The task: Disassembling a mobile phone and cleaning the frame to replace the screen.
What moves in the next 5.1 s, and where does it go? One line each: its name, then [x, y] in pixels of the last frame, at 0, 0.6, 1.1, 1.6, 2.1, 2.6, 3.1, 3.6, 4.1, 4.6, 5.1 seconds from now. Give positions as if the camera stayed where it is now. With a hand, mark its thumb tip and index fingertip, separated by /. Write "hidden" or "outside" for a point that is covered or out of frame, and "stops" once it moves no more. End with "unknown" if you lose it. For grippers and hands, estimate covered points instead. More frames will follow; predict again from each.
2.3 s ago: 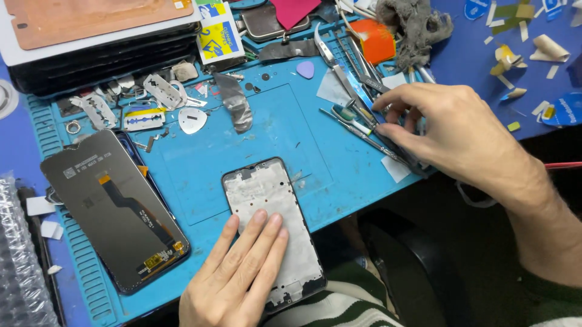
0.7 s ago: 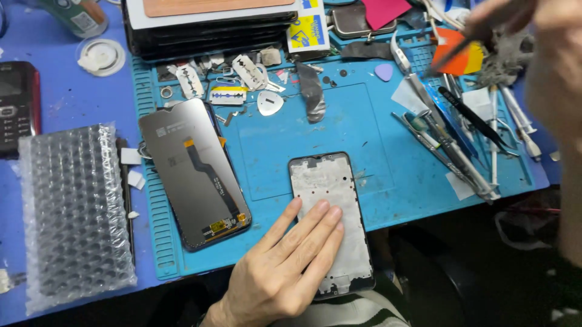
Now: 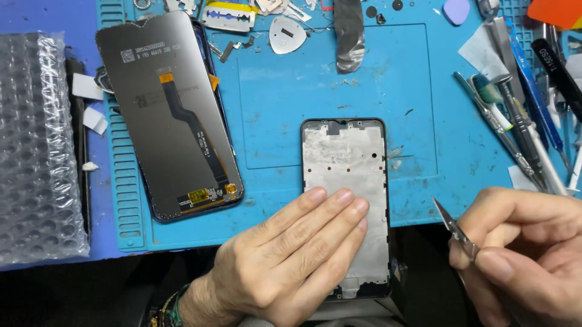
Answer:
phone frame with silver plate: [346, 209] [348, 214] [344, 213] [363, 247] [361, 241] [362, 236] [363, 238] [364, 236] [364, 234] stops
metal scalpel: [480, 260] outside [540, 177] [476, 203] [476, 232] [461, 234] [459, 234] [465, 228] [464, 227] [449, 227] [444, 223]
left hand: [353, 239]/[364, 225] [352, 249]/[368, 234] [350, 241]/[374, 217] [357, 266]/[385, 262] [364, 251]/[392, 239] [367, 251]/[393, 235] [365, 252]/[394, 238] [368, 250]/[394, 236] [365, 244]/[394, 233] stops
right hand: [478, 255]/[460, 253] outside outside/[571, 171] [432, 191]/[453, 178] [480, 232]/[444, 200] [466, 235]/[432, 204] [456, 234]/[429, 204] [470, 222]/[438, 203] [467, 219]/[438, 203] [444, 224]/[415, 200] [444, 224]/[415, 201]

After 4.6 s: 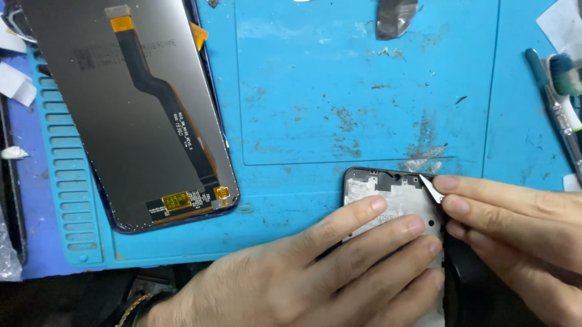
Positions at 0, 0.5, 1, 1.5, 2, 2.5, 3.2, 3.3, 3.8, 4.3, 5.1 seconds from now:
phone frame with silver plate: [394, 262] [392, 259] [390, 252] [389, 249] [393, 254] [389, 251] [381, 252] [381, 254] [378, 257] [377, 256] [318, 281]
metal scalpel: [486, 245] [481, 240] [471, 234] [466, 234] [462, 231] [456, 226] [440, 218] [447, 219] [428, 218] [441, 220] [434, 247]
left hand: [396, 274]/[438, 267] [398, 276]/[439, 272] [389, 265]/[433, 264] [392, 268]/[431, 261] [377, 289]/[421, 290] [375, 291]/[418, 291] [375, 284]/[409, 288] [374, 287]/[409, 288] [368, 281]/[405, 288] [364, 288]/[407, 283] outside/[334, 323]
right hand: [478, 238]/[449, 207] [478, 238]/[448, 207] [465, 229]/[438, 202] [461, 230]/[435, 204] [452, 232]/[428, 203] [449, 230]/[428, 198] [432, 223]/[415, 195] [441, 223]/[420, 195] [427, 214]/[399, 193] [446, 222]/[416, 200] [421, 247]/[429, 250]

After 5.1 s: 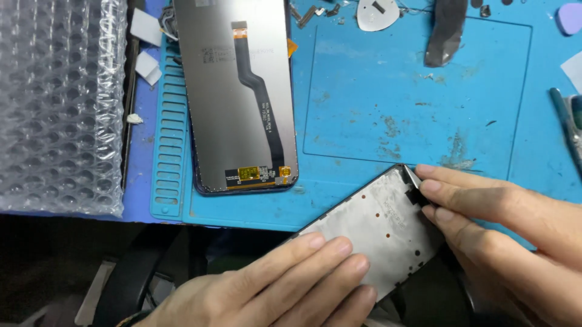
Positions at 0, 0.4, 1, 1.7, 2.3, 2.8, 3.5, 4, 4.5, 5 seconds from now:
phone frame with silver plate: [353, 251] [418, 255] [397, 241] [403, 236] [402, 233] [403, 232] [401, 233] [397, 232] stops
metal scalpel: [450, 232] [538, 267] [535, 267] [537, 263] [533, 262] [529, 245] [525, 255] [522, 257] [504, 255] [490, 245]
left hand: [340, 297]/[367, 281] [406, 305]/[433, 297] [399, 265]/[408, 253] [406, 257]/[409, 252] [405, 249]/[403, 244] [404, 253]/[407, 251] [408, 248]/[404, 241] [405, 248]/[403, 242] [402, 243]/[399, 236] [391, 259]/[401, 253]
right hand: [439, 231]/[446, 234] [509, 265]/[513, 259] [500, 251]/[501, 236] [525, 249]/[505, 228] [522, 247]/[499, 227] [528, 233]/[503, 220] [524, 244]/[497, 224] [516, 243]/[495, 223] [505, 247]/[475, 225] [483, 246]/[467, 223]

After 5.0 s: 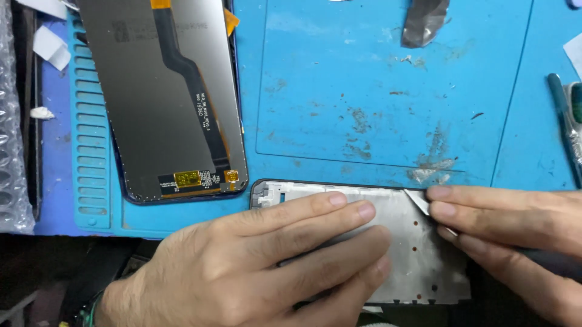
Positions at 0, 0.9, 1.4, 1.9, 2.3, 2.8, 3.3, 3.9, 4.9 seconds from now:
phone frame with silver plate: [359, 243] [356, 244] [354, 247] [351, 240] [408, 252] [418, 245] [413, 245] [415, 247] [422, 251]
metal scalpel: [473, 247] [473, 245] [486, 241] [460, 238] [510, 249] [505, 255] [499, 249] [520, 250] [543, 241]
left hand: [354, 277]/[367, 271] [347, 281]/[365, 274] [347, 274]/[371, 268] [349, 265]/[364, 269] [427, 273]/[451, 290] [395, 278]/[413, 278] [400, 279]/[408, 278] [401, 281]/[409, 279] [406, 275]/[417, 280]
right hand: [466, 247]/[449, 223] [463, 247]/[445, 244] [487, 235]/[455, 209] [444, 263]/[434, 243] [518, 242]/[486, 223] [490, 269]/[486, 255] [480, 250]/[487, 238] [490, 249]/[510, 242] [516, 235]/[502, 202]

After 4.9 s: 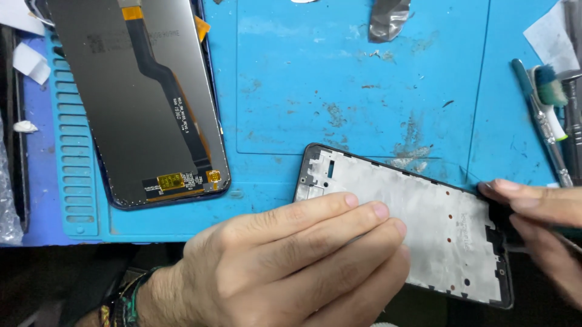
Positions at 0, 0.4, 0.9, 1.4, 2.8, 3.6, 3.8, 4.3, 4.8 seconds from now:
phone frame with silver plate: [402, 226] [400, 229] [400, 227] [397, 229] [393, 227] [391, 230] [389, 233] [390, 242] [386, 242]
metal scalpel: [541, 224] [497, 235] [495, 235] [485, 235] [484, 233] [480, 228] [485, 228] [492, 227] [469, 218]
left hand: [389, 250]/[399, 254] [391, 245]/[399, 254] [388, 255]/[398, 255] [383, 251]/[395, 254] [381, 249]/[391, 253] [376, 256]/[388, 259] [379, 260]/[386, 261] [376, 274]/[388, 268] [372, 273]/[385, 266]
right hand: [514, 220]/[497, 188] [498, 237]/[486, 223] [507, 238]/[477, 213] [486, 251]/[478, 235] [491, 243]/[467, 209] [484, 240]/[464, 219] [489, 242]/[489, 226] [505, 231]/[489, 212] [470, 227]/[478, 217]

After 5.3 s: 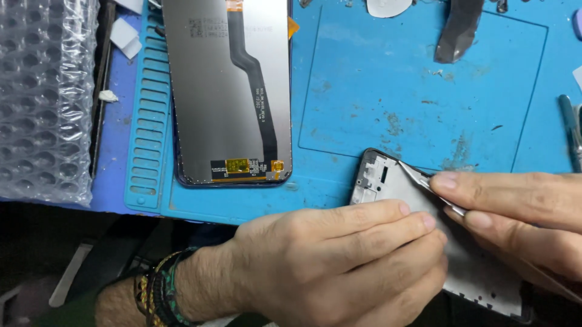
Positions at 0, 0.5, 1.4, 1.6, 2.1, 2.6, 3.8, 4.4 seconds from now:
metal scalpel: [477, 223] [482, 220] [460, 209] [480, 215] [473, 211] [482, 218] [456, 213] [459, 206]
left hand: [424, 269]/[439, 259] [419, 277]/[435, 262] [424, 286]/[435, 272] [424, 283]/[441, 268] [420, 283]/[433, 271] [423, 278]/[437, 263] [424, 285]/[435, 270] [422, 283]/[428, 275]
right hand: [471, 226]/[479, 222] [469, 236]/[485, 222] [458, 216]/[454, 210] [475, 217]/[478, 198] [466, 242]/[473, 219] [476, 234]/[483, 222] [450, 221]/[448, 215] [463, 217]/[461, 215]

